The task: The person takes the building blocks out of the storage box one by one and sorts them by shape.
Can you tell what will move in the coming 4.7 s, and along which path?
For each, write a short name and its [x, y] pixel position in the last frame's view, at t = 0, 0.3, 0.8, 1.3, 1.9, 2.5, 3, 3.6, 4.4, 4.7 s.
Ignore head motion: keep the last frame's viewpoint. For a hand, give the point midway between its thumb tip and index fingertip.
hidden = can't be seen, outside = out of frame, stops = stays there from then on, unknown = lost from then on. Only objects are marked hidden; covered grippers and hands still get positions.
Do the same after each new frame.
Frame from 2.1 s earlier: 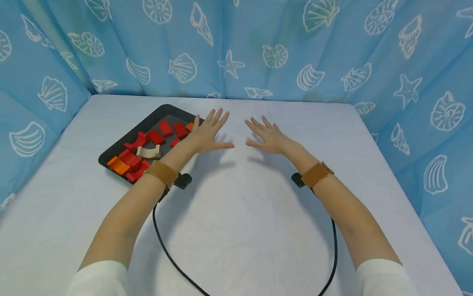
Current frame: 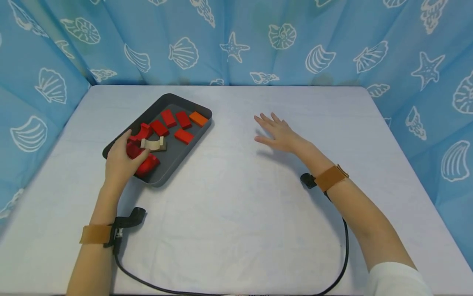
red rectangular block: [184, 136] [184, 136] [184, 136] [184, 136] [184, 136] [184, 136] [181, 135] [181, 135] [181, 130] [184, 123]
left hand: [147, 140] [134, 142] [119, 139] [117, 143] stops

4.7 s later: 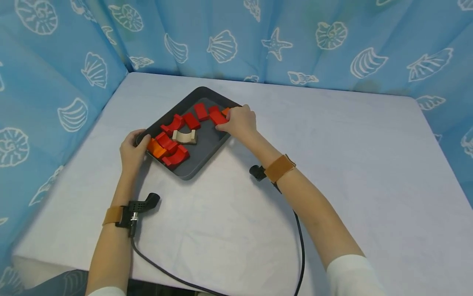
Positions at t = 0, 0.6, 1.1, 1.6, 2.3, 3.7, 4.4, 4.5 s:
red rectangular block: [219, 119] [240, 117] [258, 122] [268, 129] stops
right hand: [227, 128] [247, 126] [264, 129] [274, 132] [273, 133] [273, 129] [266, 118] [263, 117]

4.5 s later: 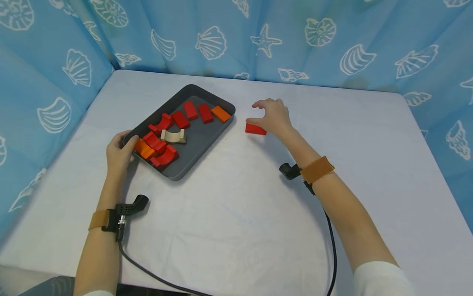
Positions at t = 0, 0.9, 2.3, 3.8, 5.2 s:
right hand: [253, 115] [228, 112] [211, 118] [214, 118] [219, 119]

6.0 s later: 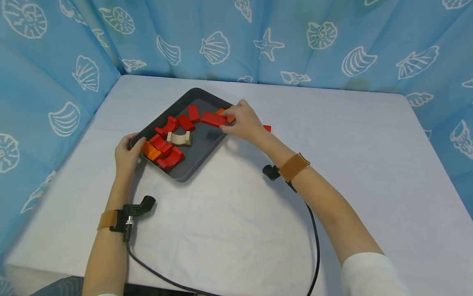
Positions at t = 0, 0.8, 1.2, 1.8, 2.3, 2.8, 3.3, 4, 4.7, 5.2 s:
red rectangular block: [214, 119] [230, 122] [241, 125] [256, 131] [259, 135] stops
right hand: [225, 121] [242, 123] [252, 127] [265, 132] [269, 135] stops

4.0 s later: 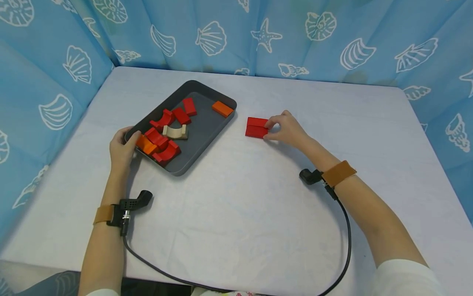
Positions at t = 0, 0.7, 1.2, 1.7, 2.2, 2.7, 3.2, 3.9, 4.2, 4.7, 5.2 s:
right hand: [267, 133] [269, 135] [268, 132] [265, 128] [255, 124] [240, 121] [230, 121] [212, 117] [205, 118] [195, 117] [188, 117]

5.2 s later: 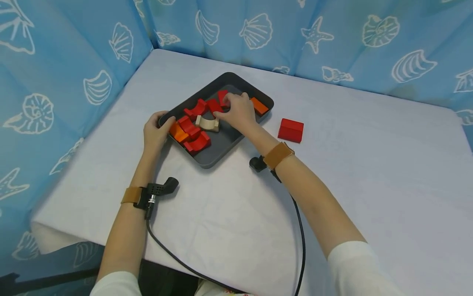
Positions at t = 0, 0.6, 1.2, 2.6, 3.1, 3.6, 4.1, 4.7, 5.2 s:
red rectangular block: [214, 106] [214, 107] [216, 107] [224, 106] [231, 107] [235, 107] [242, 107] [255, 113] [266, 121]
right hand: [224, 111] [220, 113] [227, 116] [233, 111] [240, 112] [244, 112] [252, 112] [266, 118] [277, 126]

